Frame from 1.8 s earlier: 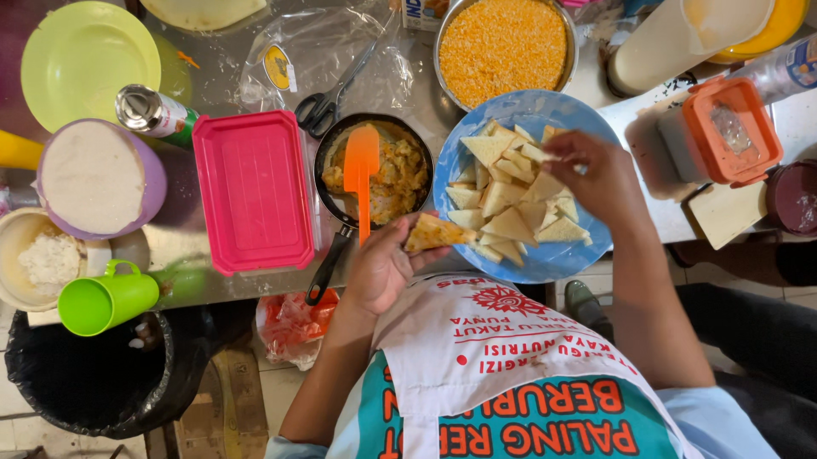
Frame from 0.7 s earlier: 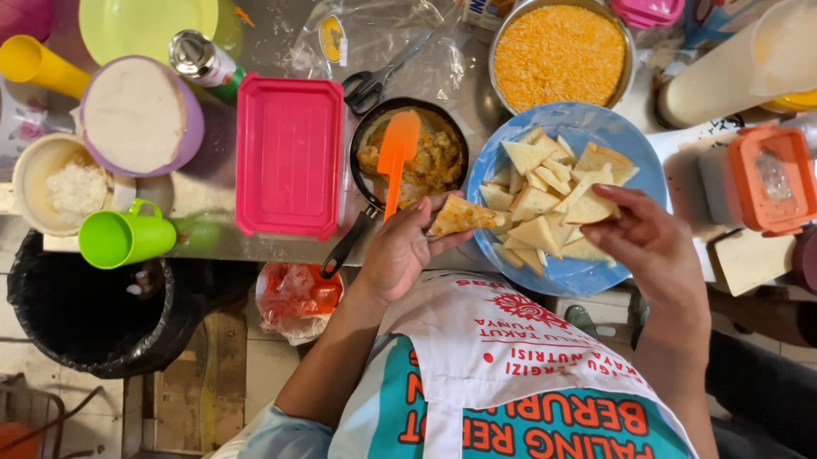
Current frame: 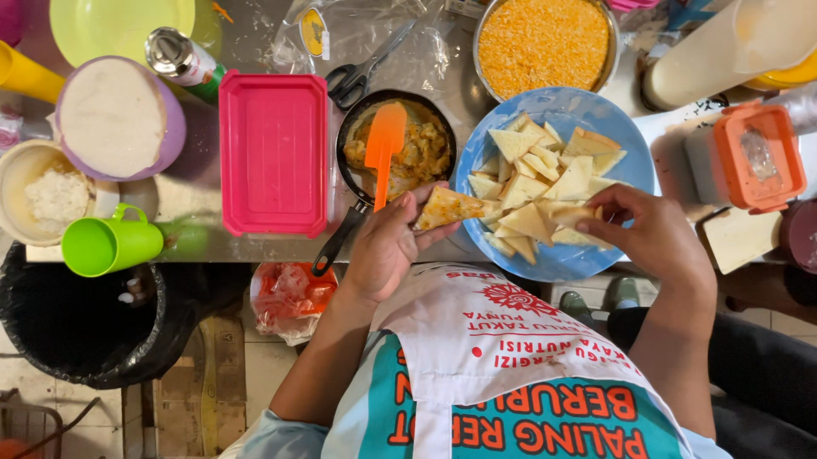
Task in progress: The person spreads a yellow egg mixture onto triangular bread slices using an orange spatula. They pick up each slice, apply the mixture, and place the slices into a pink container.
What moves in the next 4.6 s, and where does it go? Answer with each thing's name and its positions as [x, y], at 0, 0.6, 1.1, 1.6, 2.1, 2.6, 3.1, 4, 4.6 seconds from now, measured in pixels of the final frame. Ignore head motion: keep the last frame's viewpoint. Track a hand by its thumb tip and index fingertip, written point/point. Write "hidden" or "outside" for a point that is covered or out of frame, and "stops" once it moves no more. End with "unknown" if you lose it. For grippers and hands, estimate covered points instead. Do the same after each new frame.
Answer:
bread triangle with yellow spread: [447, 208] [446, 209] [441, 206] [442, 200] [443, 204] [436, 206] [465, 200] [450, 196] [444, 196]
white bread triangle: hidden [570, 183] [589, 139] [619, 141] hidden hidden hidden hidden hidden
white bread triangle with crust: hidden hidden hidden hidden hidden [547, 218] [526, 224] [583, 171] [572, 188]
left hand: [411, 198]/[445, 187] [408, 192]/[442, 183] [403, 194]/[435, 184] [406, 190]/[437, 181] [408, 190]/[440, 181] [395, 190]/[429, 181] [438, 192]/[465, 179] [417, 184]/[449, 175] [406, 177]/[440, 173]
right hand: [577, 222]/[589, 210] [556, 192]/[557, 174] [588, 149]/[589, 144] [624, 152]/[634, 123] [571, 185]/[570, 169] [563, 215]/[554, 185] [546, 225]/[545, 205] [597, 164]/[605, 157] [569, 223]/[575, 212]

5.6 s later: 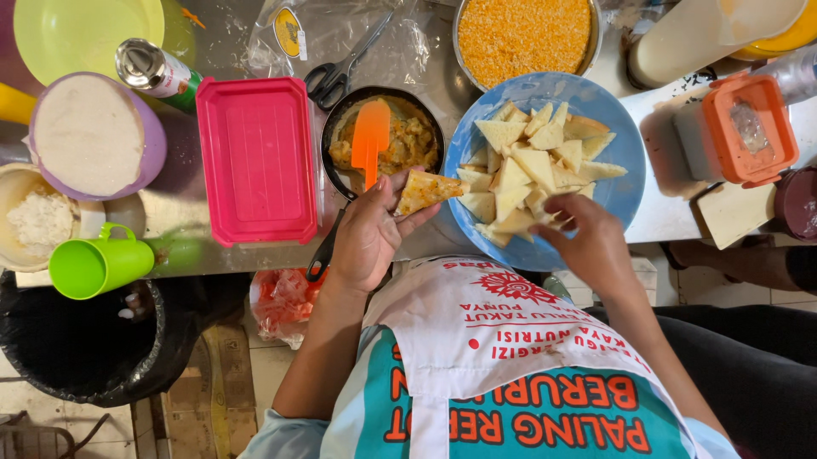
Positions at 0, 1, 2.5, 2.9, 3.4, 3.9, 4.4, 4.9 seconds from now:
bread triangle with yellow spread: [425, 191] [430, 191] [465, 196] [473, 190] [478, 201] [478, 194] [479, 195] [476, 189]
white bread triangle with crust: hidden hidden [480, 206] [482, 194] [485, 202] [484, 195] [483, 195] [479, 189]
left hand: [382, 175]/[418, 167] [383, 174]/[419, 167] [440, 179]/[475, 167] [476, 207]/[486, 170] [473, 216]/[470, 167] [471, 207]/[456, 164] [475, 212]/[465, 184] [471, 197]/[464, 179]
right hand: [533, 228]/[545, 205] [519, 236]/[515, 226] [494, 213]/[495, 191] [488, 203]/[494, 178] [486, 236]/[509, 170] [492, 211]/[508, 175] [489, 209]/[506, 157] [482, 205]/[479, 186]

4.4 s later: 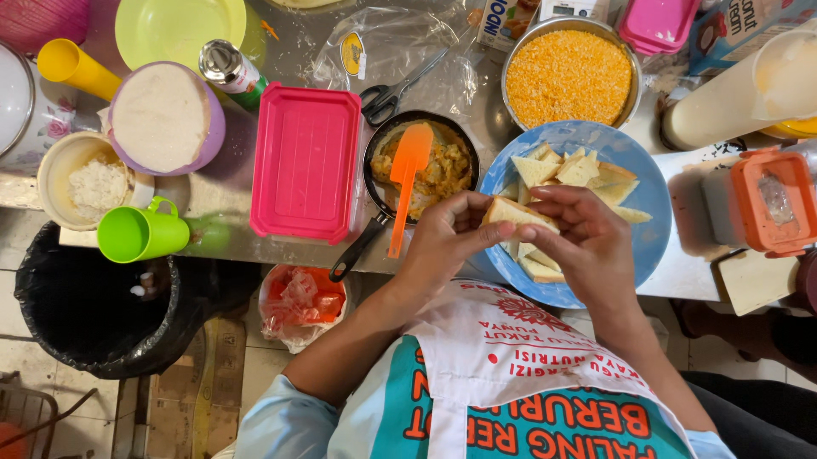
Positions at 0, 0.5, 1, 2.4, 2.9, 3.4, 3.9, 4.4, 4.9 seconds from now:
orange spatula: [411, 163] [411, 163] [411, 163] [411, 163] [411, 163] [409, 162] [390, 151] [395, 179] [403, 191]
bread triangle with yellow spread: [516, 217] [511, 213] [500, 220] [324, 147] [327, 122] [315, 118] stops
white bread triangle with crust: [520, 218] [514, 214] [502, 222] [325, 145] [329, 120] [315, 116] stops
triangular bread slice: hidden hidden hidden hidden hidden hidden [544, 208] [432, 257] [423, 234]
left hand: [514, 229]/[505, 206] [508, 218]/[501, 203] [489, 214]/[487, 182] [315, 136]/[313, 140] [324, 104]/[312, 116] [410, 200]/[395, 193] [370, 186]/[361, 172] [366, 197]/[369, 191] [376, 207]/[378, 204]
right hand: [524, 231]/[546, 186] [515, 228]/[514, 212] [504, 237]/[519, 195] [525, 242]/[533, 253] [565, 244]/[572, 251] [565, 208]/[572, 199] [550, 214]/[559, 193] [441, 262]/[445, 244] [429, 237]/[435, 229]

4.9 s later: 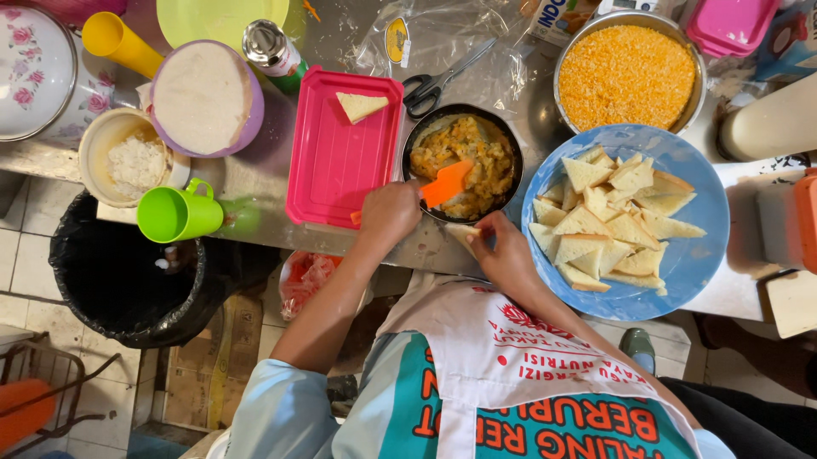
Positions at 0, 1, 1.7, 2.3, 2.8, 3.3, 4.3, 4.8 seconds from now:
orange spatula: [443, 186] [457, 183] [456, 177] [466, 193] [463, 193] [486, 200] [478, 210] [479, 203]
triangular bread slice: [463, 233] [512, 139] [505, 147] [531, 138] [533, 138] [531, 129] [543, 143] [544, 144]
left hand: [416, 201]/[417, 198] [428, 206]/[427, 208] [420, 222]/[418, 215] [423, 228]/[430, 229] [418, 233]/[425, 228] [446, 236]/[456, 241] [426, 236]/[431, 230] [424, 235]/[430, 227]
right hand: [470, 236]/[477, 228] [516, 154]/[528, 144] [517, 161]/[523, 141] [550, 157]/[551, 136] [548, 159]/[551, 139] [547, 154]/[553, 140] [563, 165]/[568, 154] [564, 168]/[565, 152]

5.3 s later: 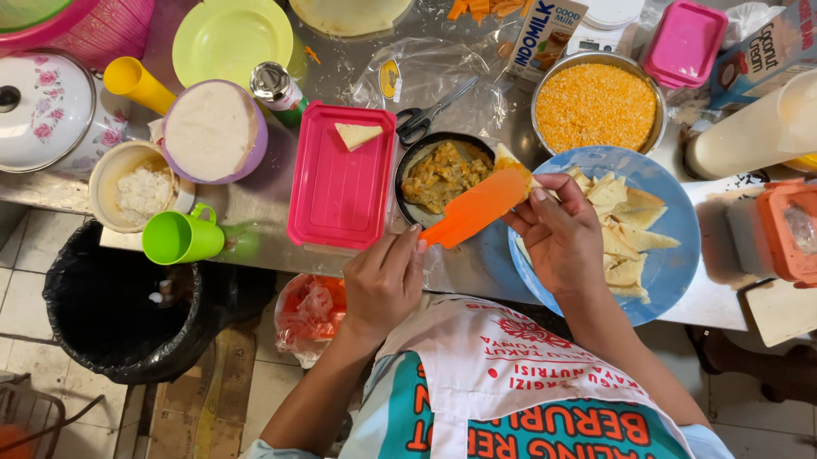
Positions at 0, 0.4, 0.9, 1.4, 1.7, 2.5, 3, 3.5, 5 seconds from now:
orange spatula: [474, 210] [483, 211] [458, 187] [440, 197] [414, 199] [428, 193] [415, 177] [459, 187] [455, 186]
triangular bread slice: [513, 168] [509, 175] [515, 200] [492, 208] [472, 217] [482, 207] [489, 187] [501, 188] [513, 187]
left hand: [421, 244]/[421, 231] [430, 244]/[428, 230] [411, 231]/[412, 218] [395, 234]/[396, 223] [364, 235]/[368, 222] [378, 217]/[379, 206] [383, 205]/[381, 198] [417, 215]/[419, 213] [417, 215]/[423, 218]
right hand: [539, 196]/[536, 183] [536, 201]/[536, 188] [542, 201]/[540, 189] [517, 204]/[515, 196] [495, 209]/[491, 198] [502, 193]/[498, 184] [511, 174]/[504, 167] [513, 175]/[510, 166] [542, 181]/[535, 171]

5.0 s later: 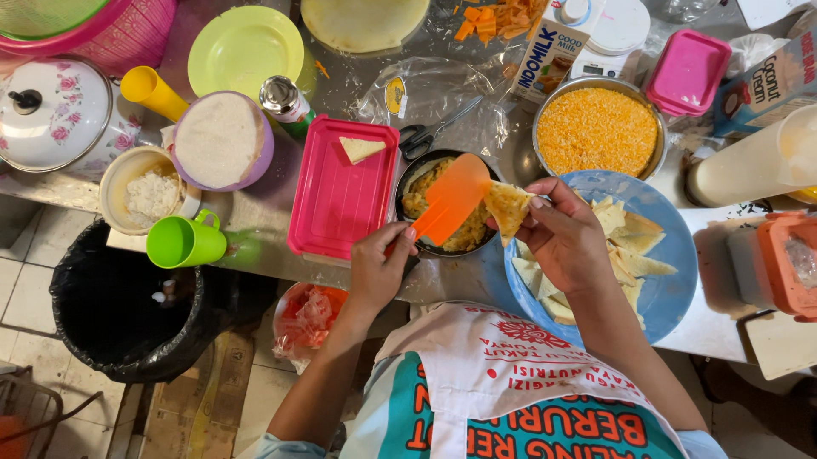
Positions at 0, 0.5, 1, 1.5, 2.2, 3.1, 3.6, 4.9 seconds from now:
orange spatula: [449, 203] [466, 207] [483, 212] [479, 215] [467, 221] [462, 224] [475, 215] [493, 228]
triangular bread slice: [507, 207] [514, 210] [520, 218] [526, 211] [522, 207] [519, 220] [524, 220] [533, 234]
left hand: [411, 230]/[418, 232] [420, 234]/[427, 233] [433, 239]/[436, 235] [428, 241]/[431, 236] [420, 243]/[423, 239] [420, 239]/[425, 237] [429, 237]/[434, 234] [444, 247]/[448, 244]
right hand: [535, 201]/[529, 192] [538, 202]/[534, 193] [536, 201]/[533, 192] [545, 201]/[538, 194] [547, 204]/[540, 197] [542, 212]/[535, 204] [549, 215]/[547, 203] [555, 224]/[551, 212]

